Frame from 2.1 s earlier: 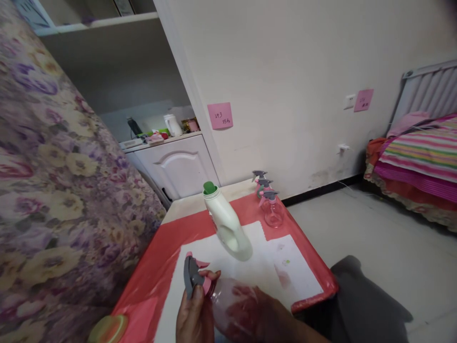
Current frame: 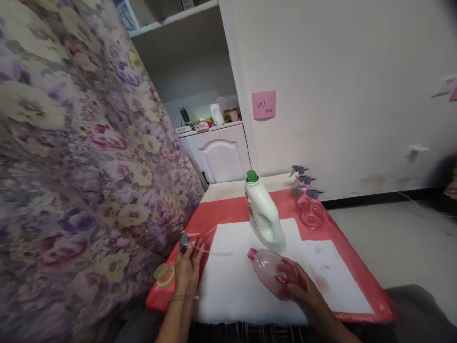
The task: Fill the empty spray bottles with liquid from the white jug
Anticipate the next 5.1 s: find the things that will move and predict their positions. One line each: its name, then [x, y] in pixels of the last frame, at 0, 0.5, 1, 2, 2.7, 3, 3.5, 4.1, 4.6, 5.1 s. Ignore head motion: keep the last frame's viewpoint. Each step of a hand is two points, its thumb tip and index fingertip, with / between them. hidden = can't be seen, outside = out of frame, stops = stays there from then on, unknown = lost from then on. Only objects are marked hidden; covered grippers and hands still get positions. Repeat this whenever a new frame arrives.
clear pink bottle: [275, 272] [272, 275] [274, 270] [254, 263] stops
left hand: [193, 244]/[189, 240] [198, 245]/[195, 245] [217, 259]/[210, 253] [259, 272]/[241, 246] [253, 272]/[241, 250] [254, 274]/[239, 249] [255, 269]/[240, 247] [256, 269]/[239, 246] [255, 269]/[239, 248] [252, 269]/[240, 249]
right hand: [289, 284]/[285, 261] [288, 286]/[283, 262] [289, 284]/[284, 261] [279, 288]/[277, 275] [272, 230]/[277, 221] [266, 221]/[269, 215] [284, 292]/[285, 289] [282, 293]/[284, 289] [281, 296]/[284, 292] [281, 231]/[284, 227]

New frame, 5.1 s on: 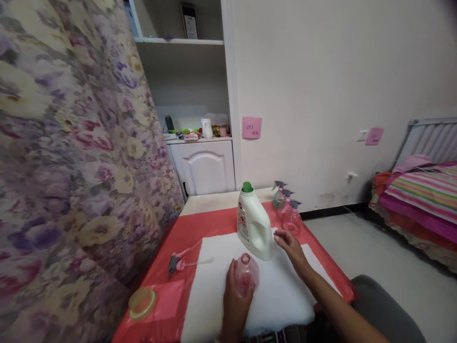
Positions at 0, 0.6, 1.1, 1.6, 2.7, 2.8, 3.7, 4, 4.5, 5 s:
clear pink bottle: [246, 273] [244, 272] [244, 272] [243, 274] [241, 271] [241, 271] [234, 272] stops
white jug with green spout: [253, 223] [256, 224] [284, 258] [288, 262] [286, 256] [289, 256] [300, 259] [300, 259] [301, 258] [297, 255]
left hand: [247, 281]/[233, 262] [240, 280]/[229, 263] [244, 279]/[231, 262] [240, 275]/[230, 260] [246, 260]/[248, 254] [244, 259]/[248, 253] [239, 259]/[241, 253] stops
right hand: [276, 237]/[276, 234] [265, 215]/[267, 232] [298, 251]/[303, 273] [307, 263]/[310, 290] [294, 250]/[302, 268] [294, 249]/[303, 263] [287, 256]/[299, 257] [286, 257]/[300, 257] [285, 256]/[300, 254] [280, 254]/[295, 251]

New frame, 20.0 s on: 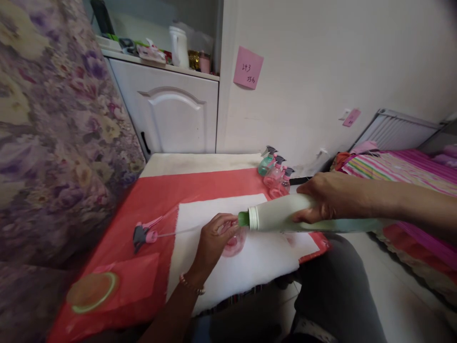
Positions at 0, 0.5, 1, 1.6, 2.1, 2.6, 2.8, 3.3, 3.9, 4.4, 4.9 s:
white jug with green spout: [303, 214] [303, 214] [304, 215] [304, 214] [304, 214] [304, 214] [304, 215] [305, 214] [305, 215] [307, 226] [307, 235]
right hand: [294, 217]/[315, 210] [295, 216]/[316, 210] [295, 215]/[314, 209] [295, 215]/[315, 209] [294, 215]/[316, 208] [295, 216]/[317, 209] [294, 217]/[316, 209] [294, 216]/[315, 209] [295, 217]/[317, 210] [298, 227]/[315, 223] [301, 231]/[315, 231]

